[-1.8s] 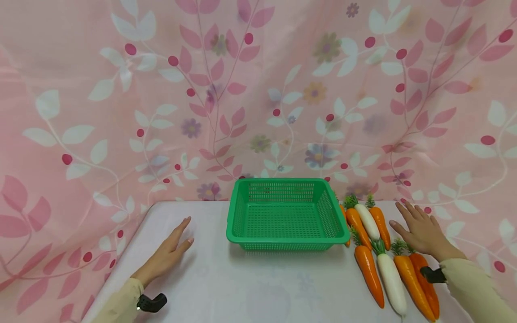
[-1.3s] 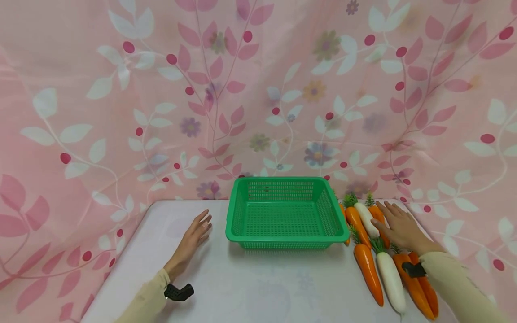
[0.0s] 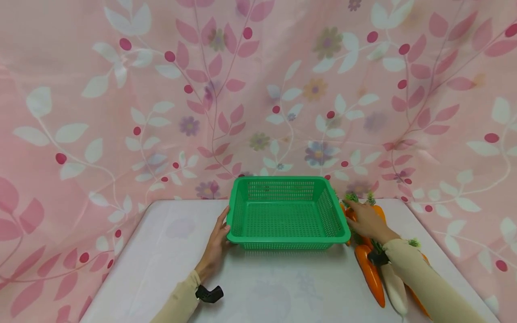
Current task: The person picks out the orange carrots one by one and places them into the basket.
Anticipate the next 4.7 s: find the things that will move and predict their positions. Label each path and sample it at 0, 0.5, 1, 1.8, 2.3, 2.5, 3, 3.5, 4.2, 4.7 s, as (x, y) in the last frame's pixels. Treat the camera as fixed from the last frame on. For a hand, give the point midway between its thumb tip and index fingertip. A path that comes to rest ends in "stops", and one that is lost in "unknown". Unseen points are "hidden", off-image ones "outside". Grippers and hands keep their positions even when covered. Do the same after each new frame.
orange carrot with green top: (345, 217) hidden hidden hidden hidden (347, 221) (343, 207) (342, 198) (348, 193) (343, 186)
right hand: (342, 210) (337, 213) (338, 209) (333, 211) (332, 207) (335, 207) (340, 199) (344, 189) (351, 182) (346, 174)

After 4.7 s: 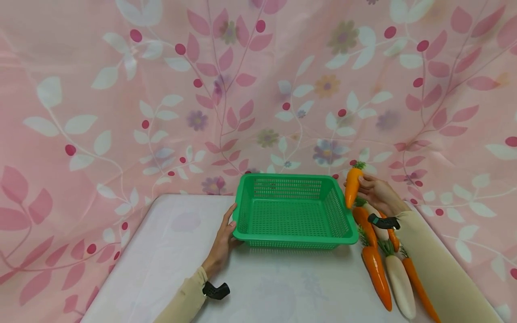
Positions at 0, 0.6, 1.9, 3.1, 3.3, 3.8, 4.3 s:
orange carrot with green top: (352, 187) (335, 187) (299, 196) (272, 202) (268, 203) (263, 209) (260, 211)
right hand: (356, 175) (340, 175) (303, 184) (278, 191) (274, 192) (266, 199) (262, 200)

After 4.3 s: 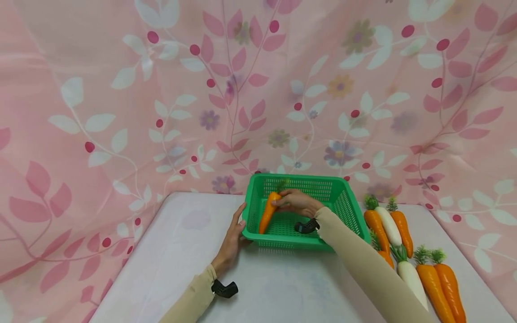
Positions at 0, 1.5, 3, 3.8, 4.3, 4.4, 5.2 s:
right hand: (272, 200) (268, 206) (265, 208) (265, 209) (266, 210) (267, 210) (290, 201)

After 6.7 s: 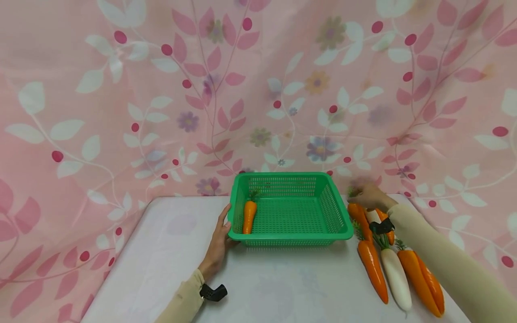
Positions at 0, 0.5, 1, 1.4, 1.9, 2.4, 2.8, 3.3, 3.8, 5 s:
orange carrot with green top: (361, 222) (361, 222) (361, 222) (361, 224) (360, 223) (357, 218) (356, 212) (351, 199) (347, 188) (312, 190)
right hand: (348, 197) (354, 207) (352, 216) (351, 216) (349, 212) (348, 205) (349, 196) (350, 181) (352, 171) (315, 173)

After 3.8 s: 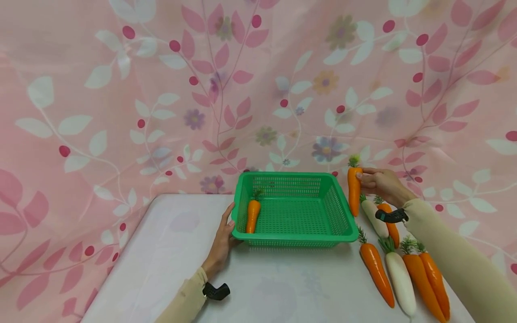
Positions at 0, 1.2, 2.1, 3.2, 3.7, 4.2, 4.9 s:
orange carrot with green top: (354, 189) (319, 191) (301, 196) (279, 207) (274, 211) (271, 213) (269, 216)
right hand: (358, 172) (321, 174) (303, 181) (281, 192) (275, 198) (271, 202) (271, 204)

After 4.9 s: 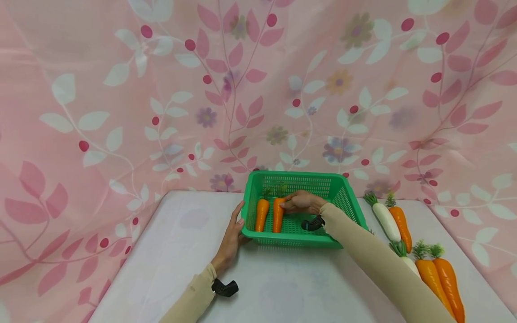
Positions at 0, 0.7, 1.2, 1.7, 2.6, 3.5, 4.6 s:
right hand: (281, 203) (279, 206) (279, 207) (279, 208) (291, 201) (338, 182) (393, 200)

